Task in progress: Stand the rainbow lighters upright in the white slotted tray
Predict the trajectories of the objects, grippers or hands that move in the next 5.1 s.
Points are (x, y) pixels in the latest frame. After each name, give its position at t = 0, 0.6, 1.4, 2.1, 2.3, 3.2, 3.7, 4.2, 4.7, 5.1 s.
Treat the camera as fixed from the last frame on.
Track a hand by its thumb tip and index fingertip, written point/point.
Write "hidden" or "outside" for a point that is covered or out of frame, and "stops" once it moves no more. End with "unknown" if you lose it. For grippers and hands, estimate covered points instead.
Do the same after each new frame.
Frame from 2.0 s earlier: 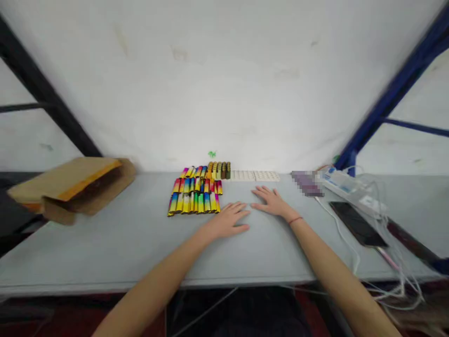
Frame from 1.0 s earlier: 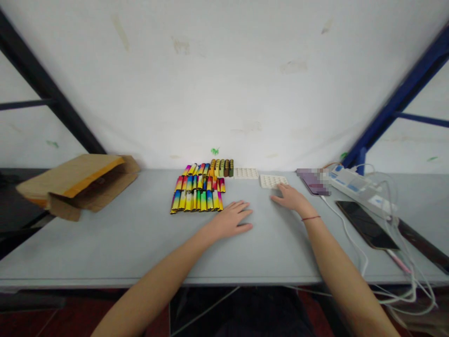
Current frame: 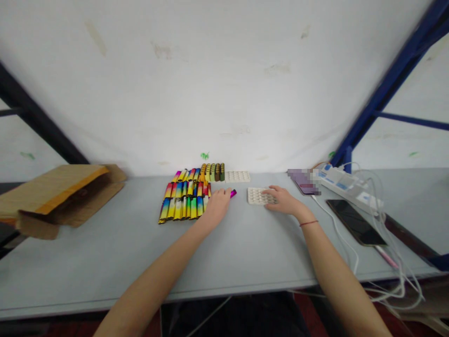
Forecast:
white slotted tray: (262, 196) (249, 203) (245, 203) (245, 204) (242, 203) (228, 209) stops
pink and gold rainbow lighter: (231, 195) (227, 197) (219, 200) (219, 200) (219, 198) (227, 203) (228, 204) (230, 205) (232, 206) (223, 200)
left hand: (226, 198)/(230, 195) (227, 184)/(231, 197) (215, 192)/(220, 204) (212, 187)/(219, 203) (215, 186)/(220, 202) (221, 185)/(227, 206) (227, 188)/(227, 208) (227, 188)/(228, 209) (231, 191)/(230, 211) (222, 184)/(226, 202)
right hand: (267, 205)/(262, 195) (256, 213)/(252, 199) (253, 212)/(249, 200) (253, 213)/(249, 200) (246, 209)/(245, 193) (226, 196)/(226, 197) (229, 200)/(224, 199) (229, 197)/(228, 200) (227, 197)/(230, 199) (233, 219)/(233, 221)

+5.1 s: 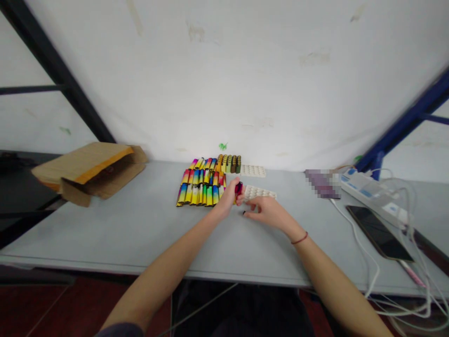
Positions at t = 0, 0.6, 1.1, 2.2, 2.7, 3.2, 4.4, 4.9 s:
pink and gold rainbow lighter: (239, 191) (245, 197) (246, 199) (250, 199) (247, 200) (242, 195) (238, 192) (244, 196)
small black lighter part: (244, 213) (258, 185) (256, 184) hidden hidden hidden hidden hidden
left hand: (239, 175)/(242, 193) (247, 179)/(248, 198) (250, 181)/(251, 201) (255, 185)/(250, 202) (251, 180)/(251, 199) (243, 183)/(245, 198) (236, 177)/(239, 195) (243, 177)/(249, 196)
right hand: (247, 210)/(246, 212) (260, 186)/(256, 183) (258, 185)/(257, 183) (253, 194)/(250, 190) (252, 192)/(245, 190) (260, 183)/(257, 181) (270, 181)/(267, 187) (246, 195)/(245, 189)

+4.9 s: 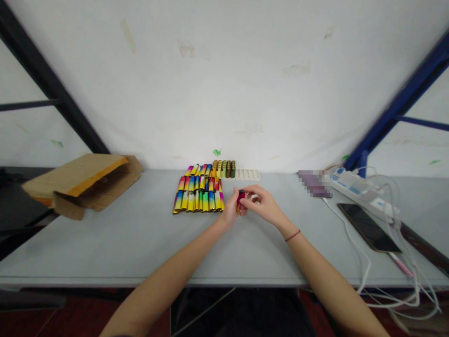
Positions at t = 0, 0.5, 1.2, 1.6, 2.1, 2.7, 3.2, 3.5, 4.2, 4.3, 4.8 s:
pink and gold rainbow lighter: (240, 200) (246, 201) (268, 190) stops
blue and gold rainbow lighter: (177, 201) (177, 201) (177, 201) (177, 201) (177, 201) (177, 201) (177, 201) (177, 198) (223, 183) (225, 185) (227, 194)
left hand: (238, 182)/(245, 200) (241, 184)/(253, 196) (251, 212)/(257, 205) (251, 212)/(257, 205) (242, 199)/(245, 195) (229, 201)/(224, 197) (208, 181)/(204, 179) (191, 182)/(187, 186) (225, 174)/(226, 175) (227, 175)/(229, 178) (223, 180)/(228, 196)
right hand: (241, 199)/(240, 193) (248, 198)/(247, 196) (270, 187)/(269, 186) (269, 188)/(268, 187) (266, 212)/(265, 195) (267, 215)/(265, 198) (267, 214)/(264, 198) (266, 214)/(264, 198) (263, 211)/(265, 196) stops

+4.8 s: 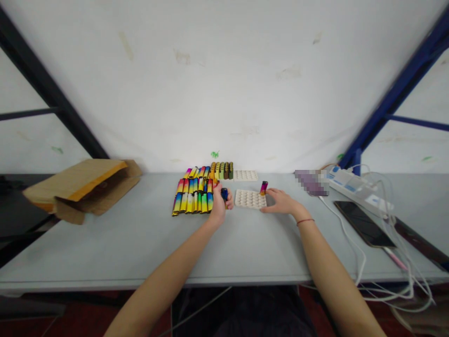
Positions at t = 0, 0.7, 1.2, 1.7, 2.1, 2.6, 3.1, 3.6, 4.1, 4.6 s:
blue and gold rainbow lighter: (224, 195) (226, 195) (230, 195) (259, 188) stops
left hand: (220, 181)/(226, 197) (223, 184)/(227, 199) (225, 183)/(232, 195) (260, 191)/(262, 188) (261, 191)/(263, 188) (259, 194)/(262, 186) (252, 189)/(255, 180) (197, 183)/(190, 186) (192, 184)/(193, 180) (202, 184)/(198, 186)

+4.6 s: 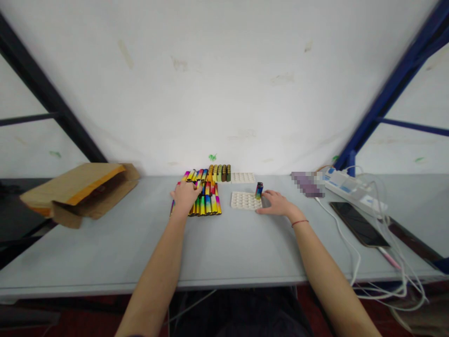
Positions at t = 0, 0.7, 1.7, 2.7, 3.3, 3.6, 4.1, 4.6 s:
silver and gold lighter: (189, 199) (209, 182) (226, 194) (244, 193) (255, 195) stops
left hand: (200, 186)/(196, 188) (211, 171)/(211, 180) (224, 182)/(226, 197) (246, 187)/(245, 188) (256, 194)/(259, 189) (252, 194)/(256, 187) (221, 196)/(210, 199) (219, 200)/(212, 195)

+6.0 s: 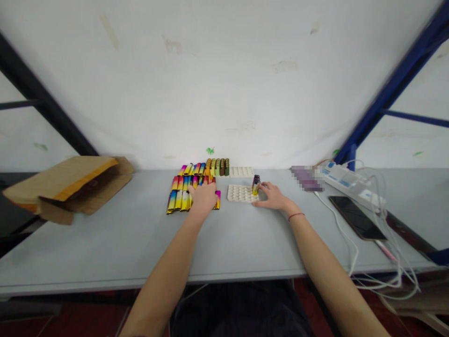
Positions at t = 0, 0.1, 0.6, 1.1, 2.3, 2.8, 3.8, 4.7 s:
silver and gold lighter: (213, 197) (213, 195) (222, 181) (227, 187) (224, 186) (252, 188) (255, 191) (255, 191)
magenta and gold rainbow lighter: (217, 199) (217, 199) (217, 199) (217, 199) (217, 199) (217, 199) (220, 196) (229, 180)
left hand: (214, 195)/(216, 192) (214, 194)/(217, 192) (224, 181)/(225, 175) (234, 172)/(232, 177) (221, 176)/(225, 187) (253, 184)/(255, 184) (236, 189)/(236, 189) (234, 170)/(231, 176)

